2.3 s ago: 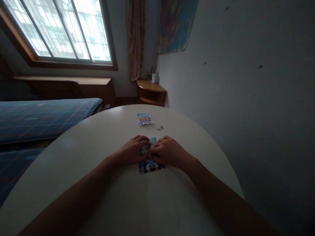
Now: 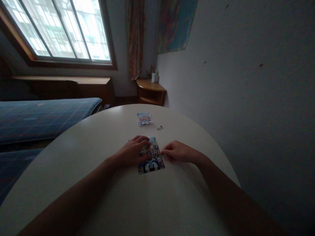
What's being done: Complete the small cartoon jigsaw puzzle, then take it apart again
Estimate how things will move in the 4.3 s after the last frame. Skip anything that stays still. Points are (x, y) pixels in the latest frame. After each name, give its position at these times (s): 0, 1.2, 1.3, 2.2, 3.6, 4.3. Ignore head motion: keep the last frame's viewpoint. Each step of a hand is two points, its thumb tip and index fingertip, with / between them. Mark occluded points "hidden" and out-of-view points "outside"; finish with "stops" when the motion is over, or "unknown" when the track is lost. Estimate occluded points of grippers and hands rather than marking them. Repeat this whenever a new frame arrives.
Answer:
left hand: (150, 157)/(152, 146) (153, 157)/(153, 146) (153, 157)/(153, 146) (153, 157)/(152, 145) (154, 158)/(158, 147) (150, 155)/(150, 154)
right hand: (160, 152)/(166, 160) (160, 140)/(160, 138) (159, 143)/(159, 139) (159, 155)/(161, 155) (156, 153)/(157, 154) (159, 154)/(158, 153)

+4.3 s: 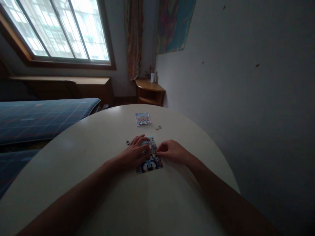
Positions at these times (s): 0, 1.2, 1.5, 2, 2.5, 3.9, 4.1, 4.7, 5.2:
small jigsaw piece: (127, 142) hidden hidden hidden (127, 142) (128, 148) (128, 147) (131, 145) (147, 141)
small jigsaw piece: (157, 129) (157, 129) (157, 129) (157, 129) (157, 129) (161, 142) (161, 142) hidden hidden
small jigsaw piece: (156, 153) (146, 153) (145, 153) (145, 153) hidden hidden hidden hidden hidden
left hand: (148, 155)/(149, 154) (142, 155)/(140, 158) (142, 155)/(140, 157) (142, 155)/(140, 155) (129, 144)/(127, 142) (127, 147)/(128, 148) (129, 149)/(128, 145) (131, 149)/(131, 145) (148, 143)/(146, 135)
right hand: (157, 154)/(156, 153) (149, 159)/(148, 157) (149, 159)/(145, 158) (149, 160)/(146, 161) (160, 137)/(156, 134) (163, 144)/(160, 140) (163, 144)/(160, 141) (162, 143)/(160, 139) (147, 149)/(148, 139)

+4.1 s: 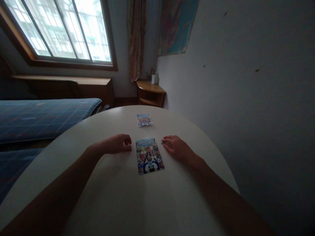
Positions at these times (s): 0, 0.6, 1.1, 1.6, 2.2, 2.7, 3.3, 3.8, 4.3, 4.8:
small jigsaw piece: (130, 147) (133, 145) (149, 142) (150, 144) (149, 151) (149, 153) hidden hidden hidden hidden
left hand: (130, 149)/(130, 145) (132, 150)/(132, 146) (149, 143)/(147, 136) (151, 151)/(150, 141) (148, 159)/(149, 143) (148, 159)/(149, 143) stops
right hand: (164, 145)/(161, 142) (163, 144)/(161, 140) (149, 150)/(150, 140) (153, 147)/(150, 147) (155, 154)/(150, 155) (153, 155)/(150, 157) (156, 159)/(151, 159) (158, 160)/(150, 160) (165, 157)/(159, 159) (165, 146)/(161, 142)

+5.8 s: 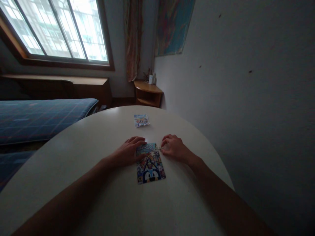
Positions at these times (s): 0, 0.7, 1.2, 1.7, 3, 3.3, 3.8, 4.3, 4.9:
small jigsaw piece: (160, 148) (152, 145) (151, 147) (149, 148) (150, 150) (149, 150) (149, 152) hidden hidden
left hand: (145, 156)/(147, 144) (146, 151)/(148, 145) (148, 147)/(148, 149) (149, 149)/(148, 150) (146, 149)/(147, 149) (147, 150)/(147, 149) (146, 149)/(147, 149) (147, 153)/(148, 150) (147, 153)/(150, 151)
right hand: (161, 151)/(161, 148) (156, 150)/(151, 146) (151, 153)/(151, 147) (152, 152)/(148, 148) (154, 153)/(150, 152) (153, 154)/(149, 152) (152, 155)/(151, 152) (161, 146)/(158, 141) (164, 148)/(163, 145)

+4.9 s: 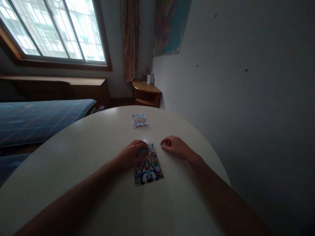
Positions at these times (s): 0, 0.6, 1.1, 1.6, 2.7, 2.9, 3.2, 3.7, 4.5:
small jigsaw piece: (161, 146) (161, 147) (150, 145) (148, 146) (146, 154) (146, 155) (146, 155) (146, 154) (145, 147)
left hand: (145, 153)/(149, 150) (146, 154)/(150, 150) (147, 148)/(147, 146) (145, 148)/(148, 147) (142, 158)/(145, 158) (142, 158)/(145, 158) (142, 158)/(144, 159) (142, 158)/(146, 158) (143, 149)/(143, 149)
right hand: (163, 147)/(161, 144) (163, 149)/(162, 147) (150, 147)/(150, 145) (149, 146)/(148, 145) (149, 158)/(147, 154) (148, 160)/(147, 154) (149, 160)/(147, 155) (148, 160)/(147, 155) (147, 150)/(146, 151)

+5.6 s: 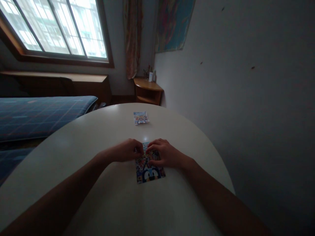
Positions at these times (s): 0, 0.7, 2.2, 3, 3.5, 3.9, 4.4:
small cartoon jigsaw puzzle: (149, 162) (149, 162) (148, 148) stops
left hand: (139, 156)/(141, 157) (139, 155)/(140, 157) (141, 155)/(145, 140) (142, 151)/(144, 139) (142, 154)/(142, 135) (142, 148)/(141, 135) (135, 145)/(136, 135)
right hand: (150, 164)/(147, 153) (149, 164)/(147, 154) (147, 146)/(148, 133) (150, 148)/(147, 140) (149, 149)/(151, 134) (156, 142)/(155, 134) (158, 142)/(156, 136)

